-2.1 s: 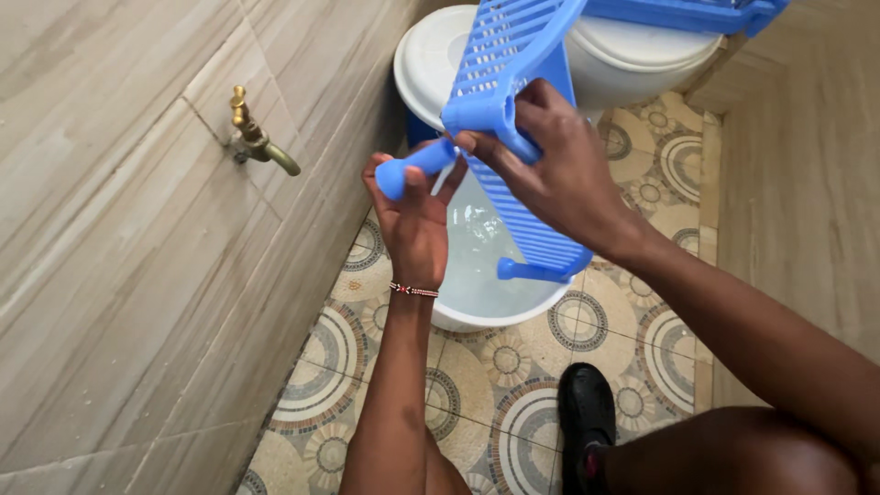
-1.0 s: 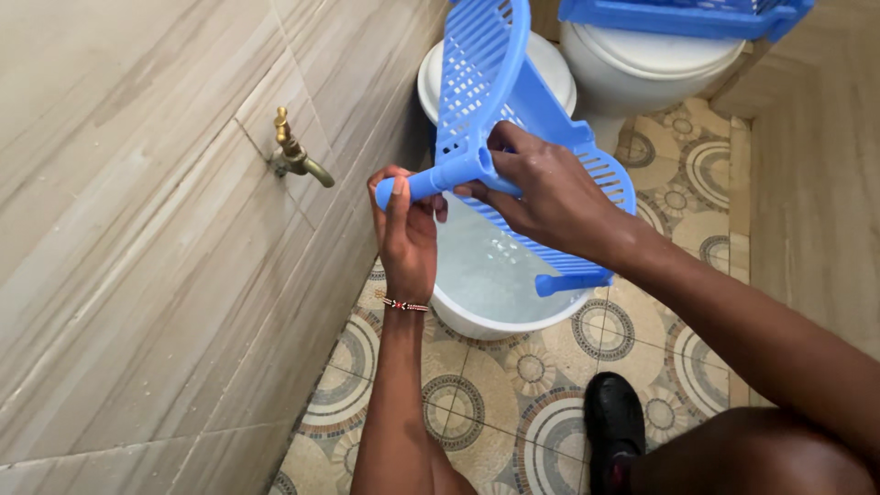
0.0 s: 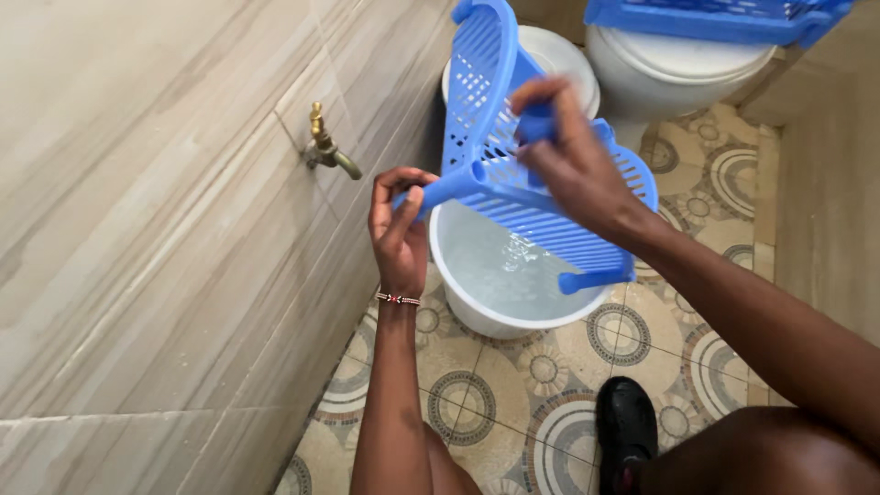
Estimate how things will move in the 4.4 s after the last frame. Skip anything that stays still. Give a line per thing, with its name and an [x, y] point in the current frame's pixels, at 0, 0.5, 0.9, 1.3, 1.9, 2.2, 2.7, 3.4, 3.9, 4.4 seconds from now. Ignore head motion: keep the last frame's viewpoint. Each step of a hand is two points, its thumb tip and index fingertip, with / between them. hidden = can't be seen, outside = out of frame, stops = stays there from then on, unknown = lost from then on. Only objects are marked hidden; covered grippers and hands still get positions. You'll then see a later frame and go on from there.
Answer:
blue plastic rack basket: [539, 158] [517, 162] [515, 163] [511, 182] [516, 159] [543, 122] [611, 173] [627, 235] [623, 276] [634, 266]
short blue plastic leg: [424, 197] [388, 231] [392, 224] [416, 226] [444, 233] [452, 154] [619, 278] [592, 347] [569, 369] [602, 369]
short blue plastic leg: [536, 127] [404, 174] [401, 183] [395, 192] [389, 184] [361, 170] [472, 157] [516, 185] [517, 195] [530, 194]
left hand: [411, 197]/[409, 178] [395, 209]/[366, 166] [388, 195]/[382, 178] [368, 221]/[367, 185] [359, 212]/[377, 186] [340, 206]/[370, 162] [443, 166]/[455, 153] [484, 185]/[505, 169] [491, 194]/[505, 184] [509, 193]/[518, 184]
right hand: [511, 156]/[518, 113] [406, 194]/[395, 145] [411, 182]/[387, 109] [451, 76]/[438, 85] [496, 57]/[499, 75] outside/[513, 15] [605, 117]/[589, 85] [578, 232]/[588, 219] [595, 201]/[611, 188] [598, 213]/[609, 195]

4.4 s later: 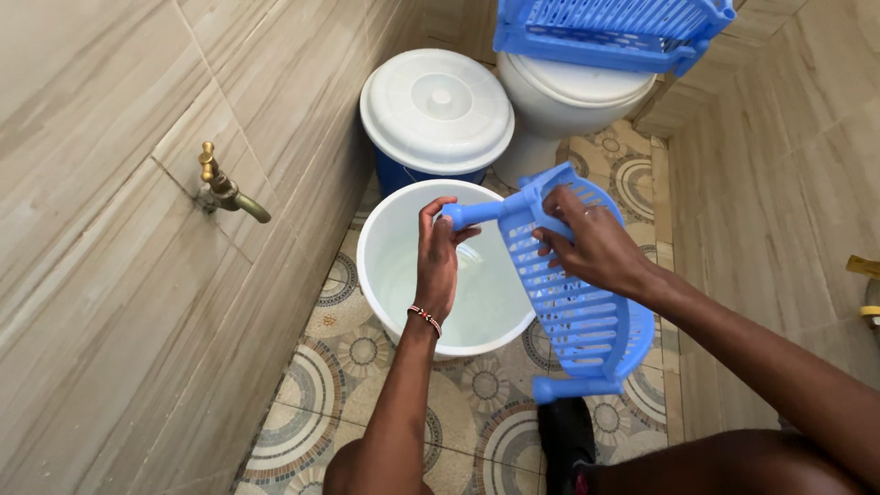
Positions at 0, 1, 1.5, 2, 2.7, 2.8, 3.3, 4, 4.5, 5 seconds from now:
blue plastic rack basket: [577, 282] [580, 274] [591, 232] [479, 144] outside outside outside hidden outside hidden
short blue plastic leg: [557, 389] [551, 374] [487, 328] hidden hidden hidden hidden hidden hidden hidden
short blue plastic leg: [470, 214] [489, 201] [461, 155] [437, 41] outside outside outside outside outside hidden
left hand: [449, 215]/[457, 203] [478, 221]/[451, 196] [543, 302]/[510, 229] [379, 225]/[375, 184] outside outside unknown
right hand: [539, 231]/[548, 212] [556, 217]/[569, 201] [503, 195]/[520, 164] outside outside outside outside unknown

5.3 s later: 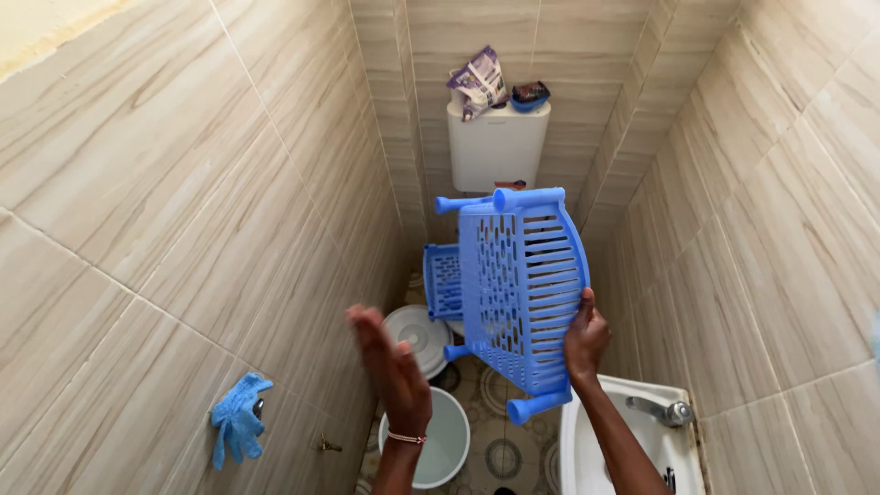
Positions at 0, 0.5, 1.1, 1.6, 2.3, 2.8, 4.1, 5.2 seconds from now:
blue plastic rack basket: [516, 296] [471, 294] [496, 279] [510, 387] [484, 476] [451, 479] [521, 410] [517, 288]
short blue plastic leg: [512, 199] [488, 203] [490, 214] [541, 290] [530, 359] [512, 391] hidden hidden
short blue plastic leg: [451, 205] [371, 205] [394, 251] [413, 288] hidden hidden hidden hidden
left hand: [408, 345]/[371, 314] [452, 315]/[420, 277] [432, 355]/[425, 334] [412, 423]/[404, 419] outside/[420, 489] outside [444, 449]/[419, 439] [461, 299]/[457, 287]
right hand: [584, 293]/[564, 318] [567, 296]/[538, 323] [587, 290]/[567, 311] [586, 377]/[568, 410] [563, 460]/[547, 474] [514, 487]/[523, 468] [537, 410]/[539, 399] [514, 295]/[516, 289]

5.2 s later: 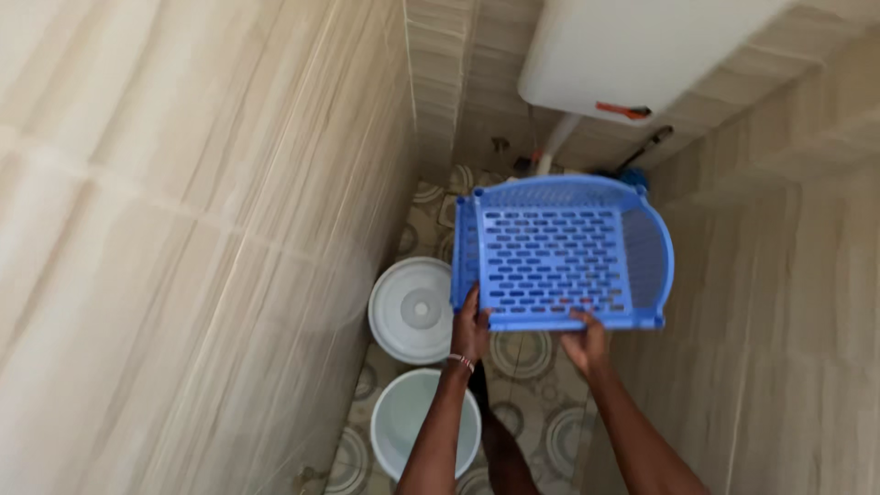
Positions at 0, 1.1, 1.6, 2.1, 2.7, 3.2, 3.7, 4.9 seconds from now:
blue plastic rack basket: [561, 257] [615, 250] stops
open white bucket: [424, 426] [424, 426] [424, 426] [479, 445] [521, 443] [608, 425] [609, 382] [609, 382]
blue bucket with white lid: [417, 311] [417, 311] [417, 311] [417, 311] [417, 311] [417, 311] [417, 311] [453, 397]
left hand: [491, 308]/[485, 282] [513, 354]/[501, 328] [499, 454]/[490, 430] outside/[420, 474] outside/[464, 469] [569, 479]/[548, 432] [516, 407]/[495, 412] [488, 373]/[479, 352]
right hand: [579, 312]/[581, 293] [585, 333]/[579, 342] [529, 446]/[521, 419] [536, 438]/[532, 408] [577, 439]/[576, 425] [664, 438]/[671, 431] [672, 390]/[670, 380] [492, 357]/[487, 351]

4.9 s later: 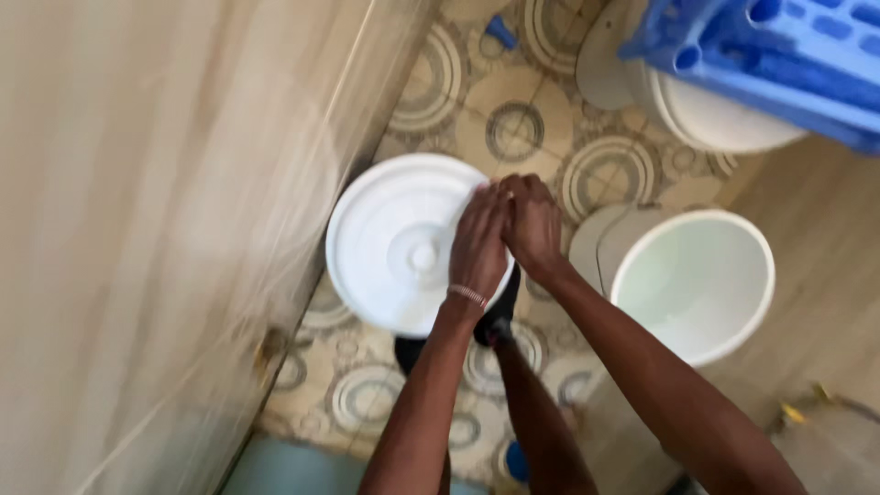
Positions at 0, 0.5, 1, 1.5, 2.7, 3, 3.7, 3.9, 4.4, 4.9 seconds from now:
blue plastic rack basket: [791, 48] [791, 48] [791, 48] [791, 48] outside outside outside outside outside hidden
short blue plastic leg: [500, 32] [487, 18] [484, 127] [596, 206] [591, 155] [747, 181] hidden hidden outside hidden
blue bucket with white lid: [419, 247] [405, 297] stops
left hand: [494, 227]/[492, 189] [461, 91]/[465, 71] [456, 152]/[480, 107] [540, 231]/[545, 206] [563, 167]/[566, 140] [680, 184]/[668, 151] outside unknown
right hand: [510, 200]/[505, 186] [488, 79]/[478, 38] [475, 150]/[481, 137] [612, 217]/[632, 192] [807, 169]/[835, 143] [815, 214]/[817, 183] outside outside unknown

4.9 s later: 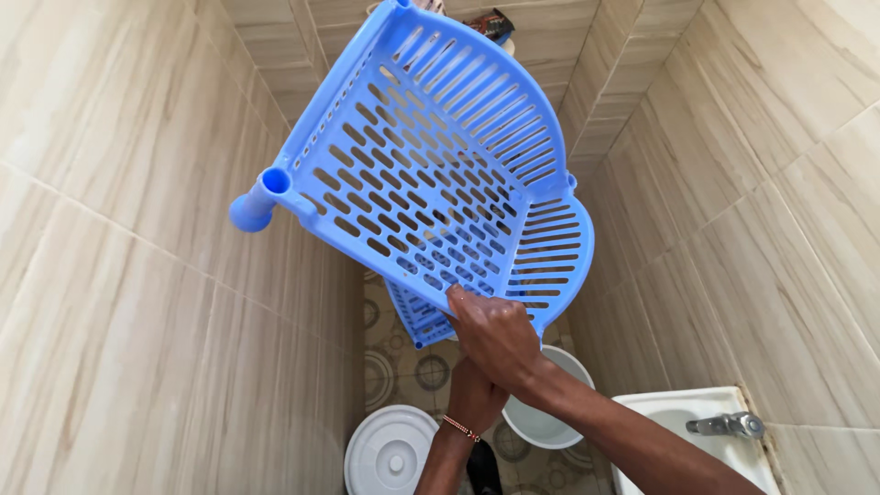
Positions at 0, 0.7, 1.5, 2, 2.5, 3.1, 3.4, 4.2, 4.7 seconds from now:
blue plastic rack basket: [433, 186] [510, 169] [496, 236] [450, 297] [463, 307] [468, 314] [487, 331] [475, 315] [483, 325]
stack of blue baskets with rods: [429, 305] [429, 305] [429, 305] [429, 305] [429, 305] [462, 307] [472, 312] [467, 308] [471, 317]
left hand: [514, 368]/[513, 349] [536, 352]/[478, 324] [500, 392]/[461, 339] [355, 386]/[360, 384] [417, 377]/[404, 367] [438, 399]/[404, 386] [453, 459]/[417, 447] [439, 393]/[419, 380] [443, 412]/[420, 395]
right hand: [453, 310]/[461, 307] [471, 259]/[502, 251] [467, 313]/[481, 309] [500, 358]/[486, 351] [514, 363]/[499, 347] [497, 380]/[489, 375] [509, 383]/[499, 378] [517, 385]/[504, 383] [506, 381]/[499, 381]

